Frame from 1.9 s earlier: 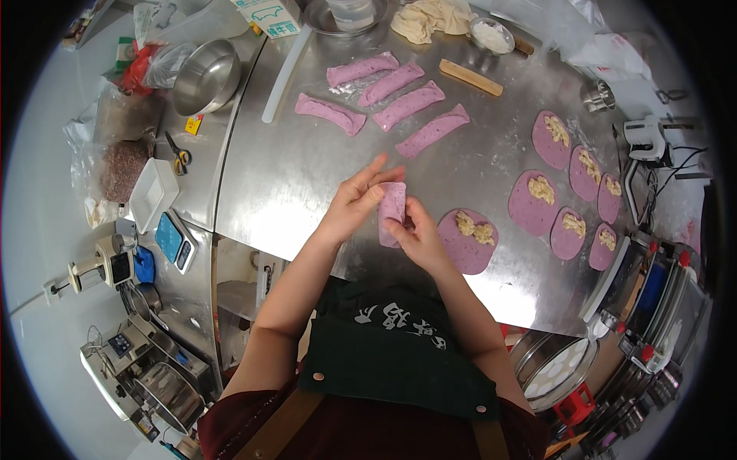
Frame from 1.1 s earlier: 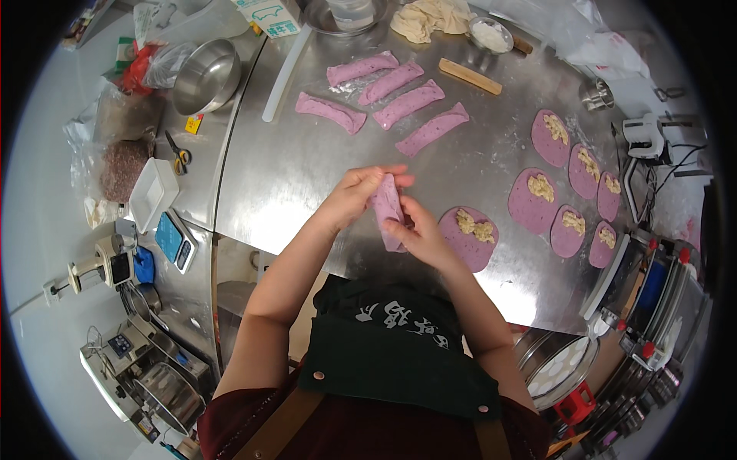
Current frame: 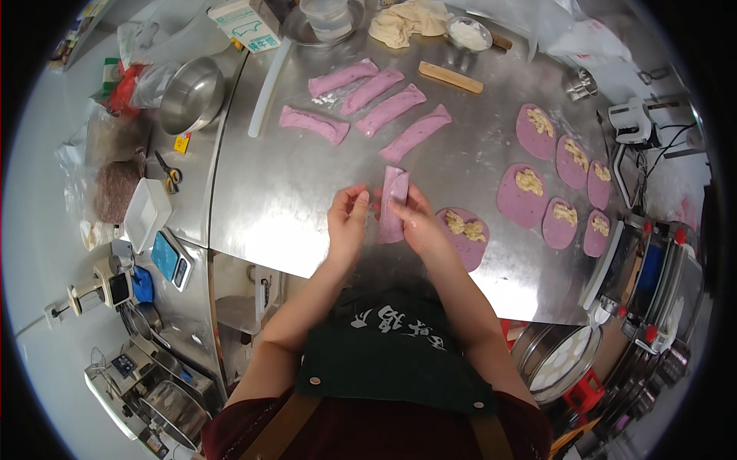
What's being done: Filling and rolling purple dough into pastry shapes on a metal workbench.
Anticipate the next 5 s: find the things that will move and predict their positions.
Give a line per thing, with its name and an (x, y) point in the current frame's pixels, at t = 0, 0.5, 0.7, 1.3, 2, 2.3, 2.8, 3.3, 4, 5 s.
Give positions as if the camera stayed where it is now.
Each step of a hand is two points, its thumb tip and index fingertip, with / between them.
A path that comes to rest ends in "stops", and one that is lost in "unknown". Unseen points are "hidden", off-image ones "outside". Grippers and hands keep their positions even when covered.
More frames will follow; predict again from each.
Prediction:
purple filled dough roll: (393, 205) (389, 213) (392, 215) (394, 212) (394, 213) (397, 214) (395, 216) stops
left hand: (365, 194)/(365, 186) (376, 210)/(380, 188) (379, 218)/(378, 189) (376, 217)/(377, 205) (370, 220)/(380, 215) (373, 221)/(386, 212) (381, 223)/(388, 200) (381, 216)/(386, 204) (391, 223)/(393, 215) (397, 221)/(402, 213)
right hand: (391, 201)/(390, 177) (383, 233)/(382, 198) (385, 235)/(385, 200) (383, 224)/(388, 191) (385, 225)/(388, 193) stops

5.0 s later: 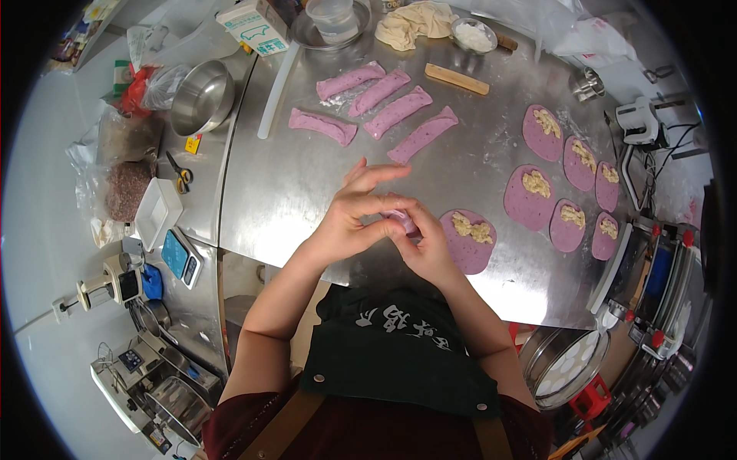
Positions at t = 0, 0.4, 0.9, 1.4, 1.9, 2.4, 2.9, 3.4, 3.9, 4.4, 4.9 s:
left hand: (402, 221)/(407, 213) (405, 216)/(411, 196) (386, 206)/(393, 195) (397, 207)/(402, 197) (400, 207)/(407, 193) (398, 207)/(396, 168) (397, 198)/(398, 167) (399, 189)/(409, 175) (403, 198)/(414, 186) (394, 194)/(407, 186) (385, 170)/(399, 158)
right hand: (391, 229)/(391, 198) (389, 231)/(393, 195) (389, 234)/(392, 194) (387, 235)/(390, 195) (387, 233)/(390, 195) (390, 232)/(394, 192) (391, 228)/(397, 191) (397, 226)/(396, 193) (392, 232)/(390, 198) (395, 232)/(390, 200) (423, 203)/(403, 183)

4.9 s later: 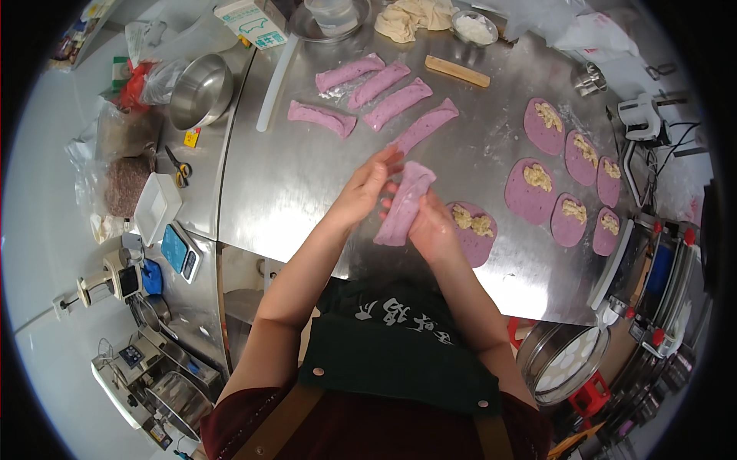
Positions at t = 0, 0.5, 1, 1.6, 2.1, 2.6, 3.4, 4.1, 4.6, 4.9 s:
purple filled dough roll: (404, 204) (414, 184) (406, 185) (390, 175) (390, 174) (389, 175) (391, 174) (390, 177) (350, 157) (353, 158)
left hand: (384, 162)/(398, 150) (383, 199)/(396, 187) (381, 197)/(387, 185) (361, 182)/(363, 174) (362, 180)/(365, 173) (363, 180)/(366, 174) (361, 182)/(364, 178) (358, 166)/(363, 169) (314, 150)/(319, 148) (319, 153)/(322, 151)
right hand: (422, 195)/(402, 176) (426, 185)/(429, 158) (435, 171)/(424, 168) (425, 166)/(420, 166) (417, 162)/(417, 164) (416, 158)/(418, 158) (421, 170)/(421, 164) (415, 179)/(417, 173) (377, 165)/(379, 156) (379, 172)/(381, 162)

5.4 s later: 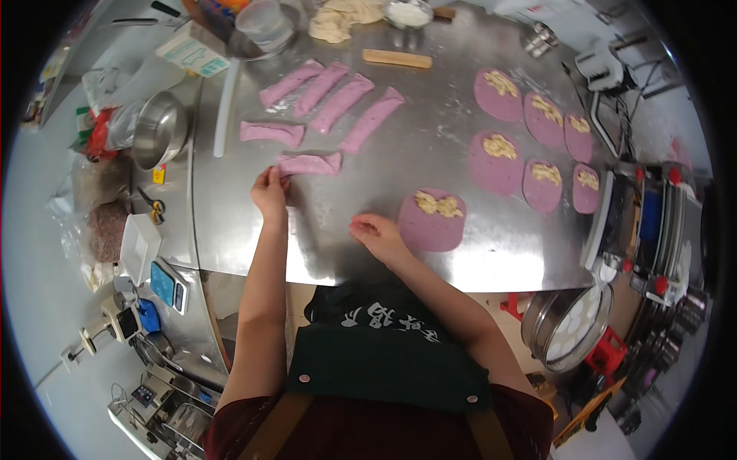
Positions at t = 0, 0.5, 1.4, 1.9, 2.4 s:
left hand: (274, 168)/(276, 167) (371, 193)/(371, 189) (418, 179)/(409, 184) (428, 181)/(416, 186) (408, 177)/(411, 177)
right hand: (356, 227)/(355, 219) (461, 223)/(461, 216) (452, 195)/(450, 195) (450, 192)/(447, 193) (464, 195)/(461, 190)

